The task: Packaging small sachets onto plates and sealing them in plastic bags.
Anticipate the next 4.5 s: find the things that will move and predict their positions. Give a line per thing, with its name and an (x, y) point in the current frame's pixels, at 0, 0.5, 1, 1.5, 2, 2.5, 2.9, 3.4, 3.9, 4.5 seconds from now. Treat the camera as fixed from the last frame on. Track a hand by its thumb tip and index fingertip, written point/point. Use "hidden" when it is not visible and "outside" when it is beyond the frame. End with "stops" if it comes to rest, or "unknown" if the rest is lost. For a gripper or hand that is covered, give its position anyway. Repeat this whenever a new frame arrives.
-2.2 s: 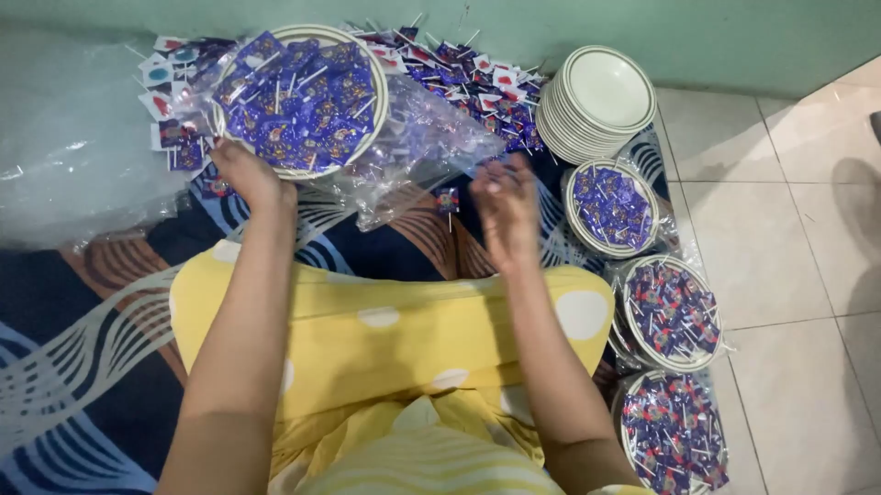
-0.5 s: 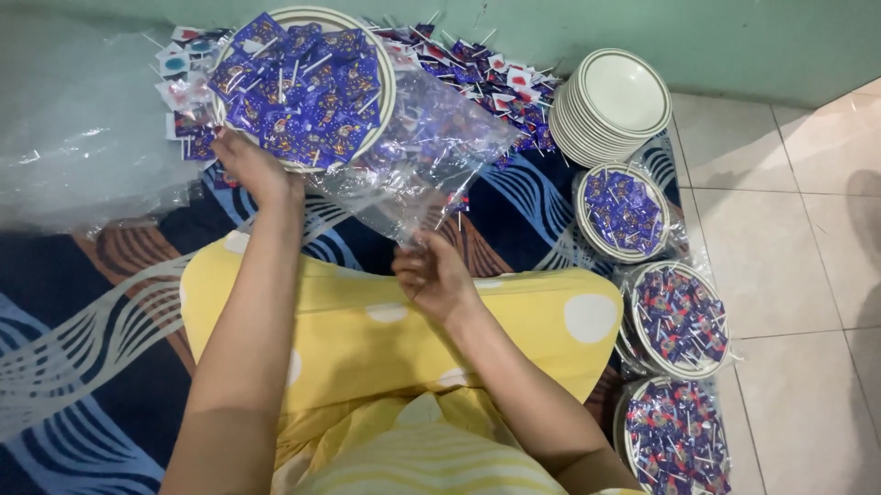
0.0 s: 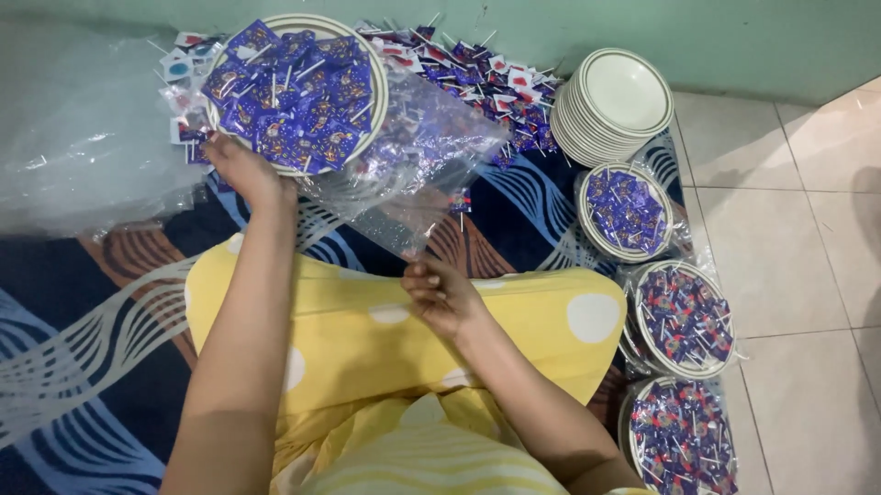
bagged plate of purple lollipop sachets: (293, 96) (299, 100) (288, 107) (304, 110) (324, 120) (314, 131) (331, 139) (385, 159) (412, 170) (419, 183)
left hand: (224, 122)/(218, 121) (219, 118)/(217, 118) (212, 135)/(219, 127) (222, 145)/(231, 141) (240, 137)/(252, 135) (228, 142)/(241, 142) (243, 135)/(258, 135) (289, 142)/(300, 140) (322, 132)/(321, 127) (334, 124)/(358, 132)
right hand: (416, 263)/(426, 264) (424, 220)/(434, 212) (439, 260)/(449, 272) (410, 269)/(414, 271) (472, 129)/(478, 110) (450, 248)/(442, 246) (466, 226)/(452, 210) (395, 241)/(398, 206) (477, 163)/(453, 160) (497, 160)/(473, 165)

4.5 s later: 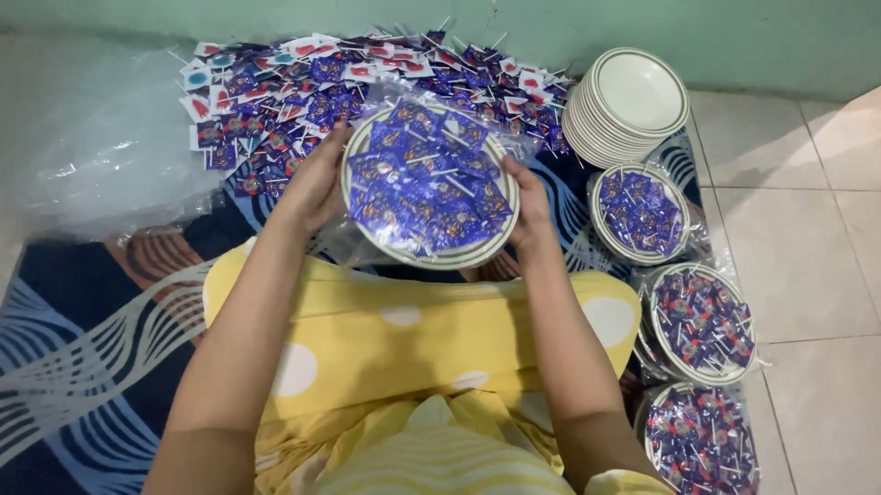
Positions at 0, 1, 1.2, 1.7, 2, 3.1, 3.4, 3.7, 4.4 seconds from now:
bagged plate of purple lollipop sachets: (429, 184) (460, 173) (452, 182) (575, 178) (629, 195) (653, 202) stops
cream plate with green rim: (640, 92) (640, 92) (640, 92) (640, 92) (640, 92) (640, 92) (642, 92) (635, 87) (544, 129)
left hand: (345, 126)/(369, 133) (335, 152)/(373, 157) (363, 125)/(413, 160) (514, 139)/(523, 152) (584, 151)/(594, 163) (599, 162)/(595, 124) (601, 121)/(580, 106) (601, 119)/(578, 108) (489, 143)/(491, 138)
right hand: (507, 161)/(483, 166) (536, 155)/(510, 156) (532, 163)/(510, 164) (658, 187)/(662, 177) (686, 224)/(699, 208) (704, 189)/(725, 170) (662, 118)/(677, 120) (653, 127)/(681, 125) (583, 152)/(606, 138)

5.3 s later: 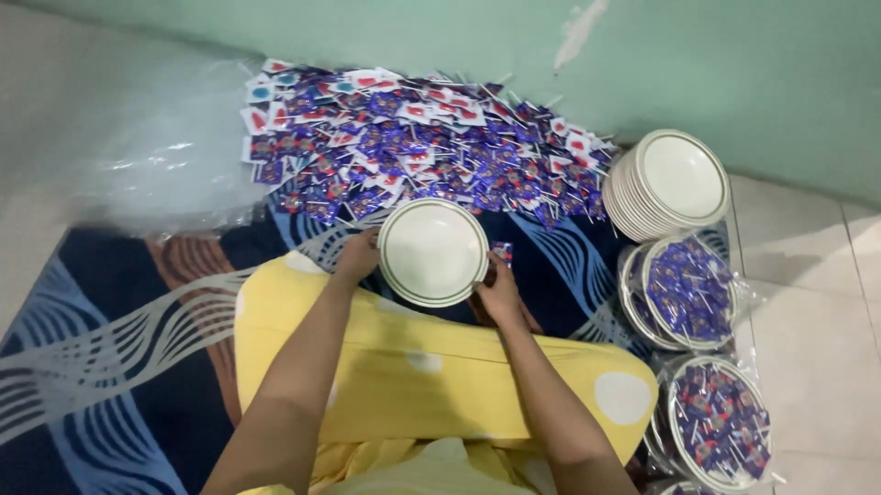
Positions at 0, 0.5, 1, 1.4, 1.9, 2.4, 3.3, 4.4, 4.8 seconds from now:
cream plate with green rim: (434, 252) (433, 248) (433, 248) (433, 248) (433, 248) (433, 248) (473, 260) (464, 242) (470, 254)
clear plastic bag: hidden hidden (164, 142) (167, 142) (254, 144) (409, 147) (385, 176) (426, 200) (443, 211)
left hand: (392, 245)/(383, 230) (256, 195)/(248, 173) (198, 211)/(204, 203) (188, 197)/(195, 187) (270, 198)/(283, 195) (355, 197)/(337, 190) (383, 218)/(367, 226) (431, 261)/(432, 252) (431, 275)/(435, 263)
right hand: (474, 280)/(487, 250) (400, 235)/(404, 208) (282, 214)/(278, 189) (280, 215)/(276, 194) (325, 159)/(320, 174) (457, 207)/(470, 190) (523, 262)/(532, 252) (491, 270)/(512, 260) (501, 270)/(515, 258)

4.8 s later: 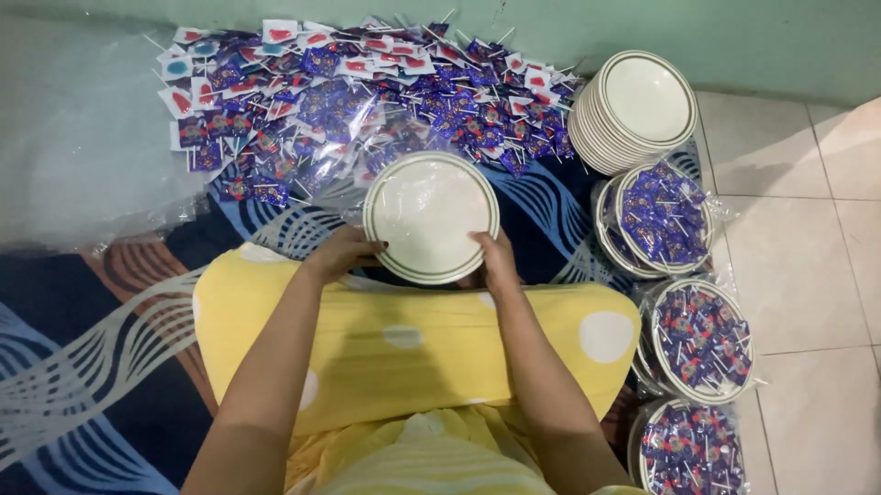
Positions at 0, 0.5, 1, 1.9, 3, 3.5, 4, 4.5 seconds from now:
cream plate with green rim: (431, 217) (426, 210) (418, 179) (479, 162) (493, 184) stops
clear plastic bag: (392, 176) (403, 176) (415, 181) (472, 190) (479, 198) (485, 189) stops
left hand: (391, 246)/(394, 233) (399, 260)/(404, 244) (405, 268)/(410, 263) (418, 259)/(423, 219) (412, 249)/(415, 238) (427, 227)/(426, 226) (435, 193)/(430, 198) (453, 218)/(438, 200)
right hand: (465, 229)/(479, 214) (464, 238)/(474, 228) (437, 224)/(476, 209) (473, 206)/(507, 204) (519, 239)/(526, 229) (524, 227)/(523, 226) (529, 212)/(532, 222) (529, 230)/(536, 218)

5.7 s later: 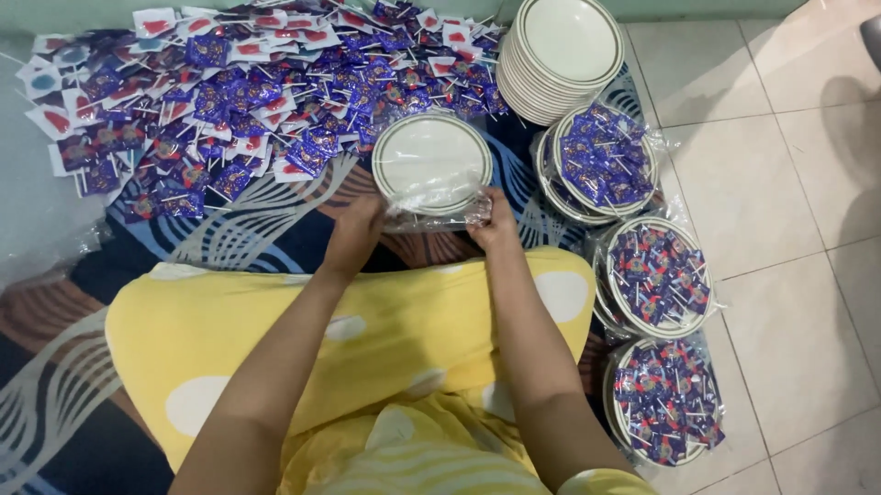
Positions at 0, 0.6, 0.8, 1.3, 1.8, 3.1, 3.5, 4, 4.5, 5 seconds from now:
cream plate with green rim: (432, 165) (425, 166) (428, 166) (414, 162) (414, 162) (405, 179) (409, 185) (325, 217) (324, 198) (325, 203)
clear plastic bag: (432, 176) (426, 175) (429, 174) (417, 169) (418, 171) (405, 174) (409, 180) (328, 211) (325, 192) (325, 199)
left hand: (386, 208)/(382, 216) (376, 163)/(377, 182) (380, 173)/(378, 177) (408, 194)/(377, 171) (356, 209)/(365, 186) (365, 191)/(354, 181) (378, 195)/(391, 181) (297, 219)/(296, 223) (300, 200)/(298, 201) (309, 245)/(290, 210)
right hand: (480, 187)/(483, 197) (487, 174)/(494, 201) (487, 164)/(488, 189) (478, 186)/(488, 171) (484, 182)/(484, 184) (447, 196)/(468, 188) (466, 188)/(453, 171) (389, 217)/(377, 200) (388, 206)/(368, 179) (402, 174)/(392, 155)

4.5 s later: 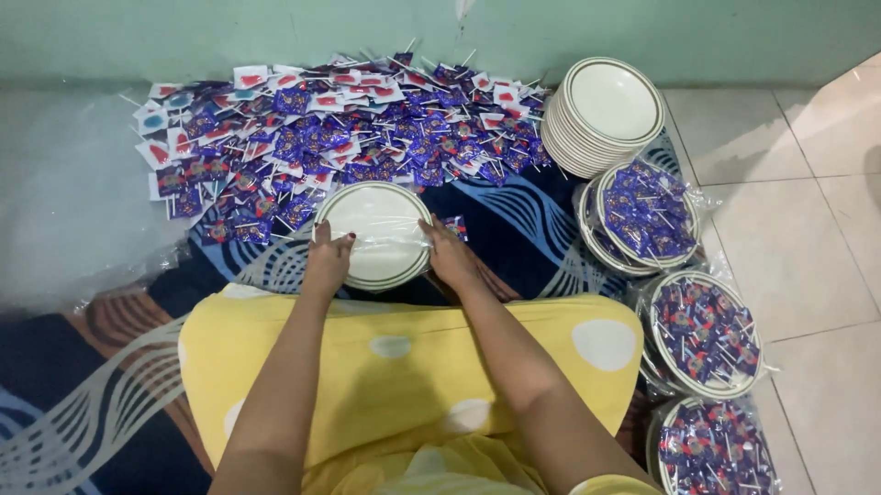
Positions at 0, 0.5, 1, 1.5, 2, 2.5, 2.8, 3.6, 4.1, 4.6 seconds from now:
purple lollipop sachet with white back: hidden hidden hidden (460, 207) (470, 216) (401, 272) (391, 260) (381, 210) stops
left hand: (354, 235)/(350, 236) (360, 278)/(345, 244) (360, 260)/(350, 237) (356, 259)/(361, 248) (360, 254)/(363, 249) (361, 251)/(362, 248) (363, 255)/(363, 248) (361, 246)/(363, 236) (341, 247)/(327, 229) (337, 250)/(327, 229)
right hand: (433, 246)/(416, 220) (448, 217)/(440, 199) (446, 215)/(436, 190) (462, 227)/(467, 207) (481, 218)/(483, 215) (415, 274)/(412, 271) (405, 282)/(398, 261) (384, 288)/(382, 284) (447, 223)/(445, 201) (433, 267)/(429, 268)

